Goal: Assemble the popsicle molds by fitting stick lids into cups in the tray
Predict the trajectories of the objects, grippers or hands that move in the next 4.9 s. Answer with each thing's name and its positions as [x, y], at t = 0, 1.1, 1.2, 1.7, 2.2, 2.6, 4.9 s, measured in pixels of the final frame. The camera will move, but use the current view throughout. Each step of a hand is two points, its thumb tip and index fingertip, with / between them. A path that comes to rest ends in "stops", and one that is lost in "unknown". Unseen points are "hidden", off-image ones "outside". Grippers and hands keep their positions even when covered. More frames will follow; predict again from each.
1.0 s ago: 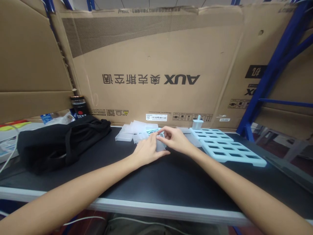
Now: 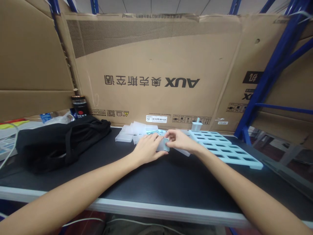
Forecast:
translucent popsicle cup: [162, 146] [159, 146] [158, 146] [160, 151] [160, 158] [161, 154] [205, 128]
light blue mold lid: [167, 143] [162, 145] [162, 144] [164, 150] [164, 157] [166, 154] [206, 123]
light blue popsicle stick: hidden hidden hidden hidden hidden [150, 133] [208, 120]
left hand: [168, 152]/[163, 139] [168, 152]/[163, 138] [167, 151]/[164, 136] [168, 156]/[164, 149] [168, 164]/[166, 154] [168, 163]/[172, 146] [166, 157]/[169, 153]
right hand: [167, 145]/[165, 139] [162, 143]/[166, 134] [162, 143]/[167, 134] [170, 135]/[169, 133] [153, 132]/[147, 131] [156, 133]/[150, 132] [211, 123]/[207, 121]

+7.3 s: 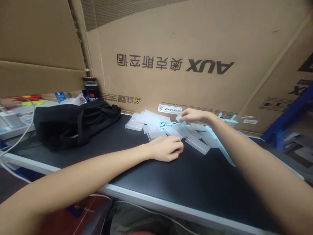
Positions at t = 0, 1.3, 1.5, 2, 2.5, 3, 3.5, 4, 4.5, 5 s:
translucent popsicle cup: hidden [175, 133] [175, 134] [172, 139] [175, 143] [179, 146] [174, 140] [171, 138] [165, 135] [172, 138]
light blue mold lid: [179, 119] [188, 133] [194, 125] [180, 137] [180, 141] [185, 148] [181, 139] [176, 139] [169, 134] [176, 140]
left hand: [179, 152]/[179, 153] [185, 142]/[182, 133] [177, 141]/[177, 134] [178, 148]/[180, 128] [181, 156]/[186, 137] [183, 166]/[187, 151] [181, 154]/[185, 138] [178, 152]/[180, 139] [173, 141]/[171, 133] [178, 150]/[177, 142]
right hand: [179, 121]/[181, 123] [189, 137]/[185, 136] [193, 129]/[192, 127] [181, 137]/[174, 122] [181, 143]/[171, 125] [185, 159]/[171, 129] [185, 143]/[179, 133] [177, 149]/[169, 132] [185, 123]/[183, 123] [172, 127]/[173, 123]

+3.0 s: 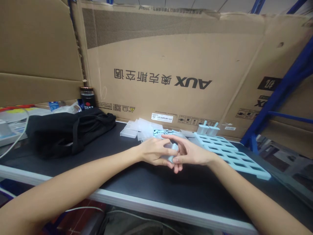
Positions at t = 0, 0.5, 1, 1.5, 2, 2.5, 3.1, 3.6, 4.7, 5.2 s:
translucent popsicle cup: [169, 151] [165, 146] [162, 145] [157, 142] [163, 144] [164, 152] [165, 144] [165, 144] [223, 134] [223, 134]
light blue mold lid: [173, 152] [170, 146] [166, 145] [161, 141] [167, 145] [169, 152] [169, 143] [169, 143] [227, 129] [226, 129]
light blue popsicle stick: hidden hidden hidden hidden hidden [168, 124] [182, 132] [182, 137] [230, 127] [229, 127]
left hand: [172, 169]/[176, 155] [170, 158]/[174, 144] [168, 157]/[170, 145] [164, 147]/[162, 140] [168, 155]/[168, 148] [169, 162]/[168, 153] [169, 151]/[169, 136] [167, 146]/[169, 134] [171, 155]/[170, 156] [172, 155]/[170, 157]
right hand: [172, 162]/[162, 136] [173, 148]/[168, 140] [166, 153]/[160, 139] [175, 130]/[173, 131] [164, 134]/[165, 131] [167, 128]/[168, 124] [171, 132]/[178, 132] [168, 136]/[172, 132] [225, 124]/[228, 122] unknown

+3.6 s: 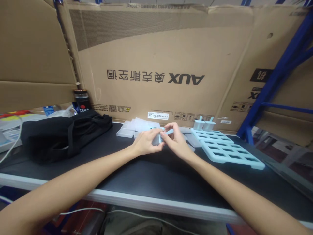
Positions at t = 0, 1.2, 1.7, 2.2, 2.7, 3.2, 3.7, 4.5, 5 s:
translucent popsicle cup: [156, 140] [218, 128] stops
light blue mold lid: [160, 138] [221, 122] stops
light blue popsicle stick: [169, 132] [224, 120] [223, 120] stops
translucent popsicle cup: hidden [161, 137] [161, 137] [161, 137] [161, 137] [164, 143] [157, 143] [159, 136] [158, 139]
left hand: [162, 142]/[163, 131] [167, 151]/[165, 152] [167, 151]/[165, 153] [168, 154]/[165, 155] [167, 153]/[165, 152] [163, 148]/[164, 145] [161, 148]/[162, 146] [163, 141]/[162, 129] [166, 148]/[165, 130]
right hand: [161, 133]/[166, 129] [220, 118]/[223, 116] unknown

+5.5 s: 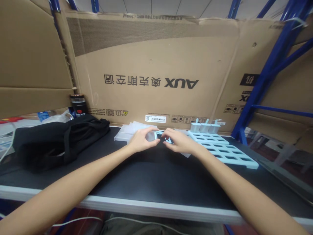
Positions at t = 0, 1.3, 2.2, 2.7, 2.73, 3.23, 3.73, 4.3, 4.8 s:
translucent popsicle cup: [151, 136] [156, 142] [162, 139] [163, 143] [163, 143] [188, 127] [196, 130] stops
light blue mold lid: [156, 136] [161, 142] [167, 139] [168, 143] [169, 143] [189, 122] [194, 124] [196, 124] [197, 125]
light blue popsicle stick: hidden [176, 131] [173, 141] [171, 144] [170, 144] [189, 127] [196, 121] [198, 121] [199, 121]
left hand: [159, 140]/[158, 131] [164, 153]/[164, 134] [160, 144]/[169, 133] [159, 147]/[167, 140] [160, 147]/[167, 140] [162, 144]/[163, 137] [156, 141]/[153, 144] stops
right hand: [166, 143]/[164, 140] [174, 134]/[180, 131] [165, 143]/[165, 132] [162, 143]/[166, 129] [162, 143]/[166, 128] [183, 125]/[189, 121] [192, 127]/[199, 119] [186, 117]/[201, 115] unknown

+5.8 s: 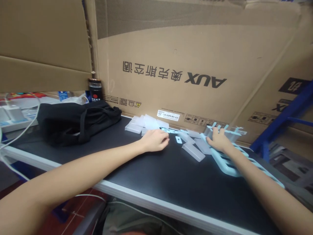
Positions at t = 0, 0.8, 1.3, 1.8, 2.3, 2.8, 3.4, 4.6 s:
translucent popsicle cup: [187, 138] [187, 138] [186, 137] [186, 135] [186, 133] [180, 121] [183, 133] [182, 137]
left hand: [168, 140]/[165, 142] [169, 145]/[169, 147] [169, 149]/[172, 145] [167, 152]/[174, 145] [168, 151]/[174, 145] [167, 151]/[174, 145] [167, 150]/[173, 144] [165, 147]/[170, 141]
right hand: [206, 136]/[212, 129] [211, 132]/[219, 123] [180, 137]/[183, 131] [180, 131]/[182, 130] [183, 130]/[184, 130] [180, 121]/[180, 117] [175, 133]/[183, 131] [183, 141]/[179, 137]

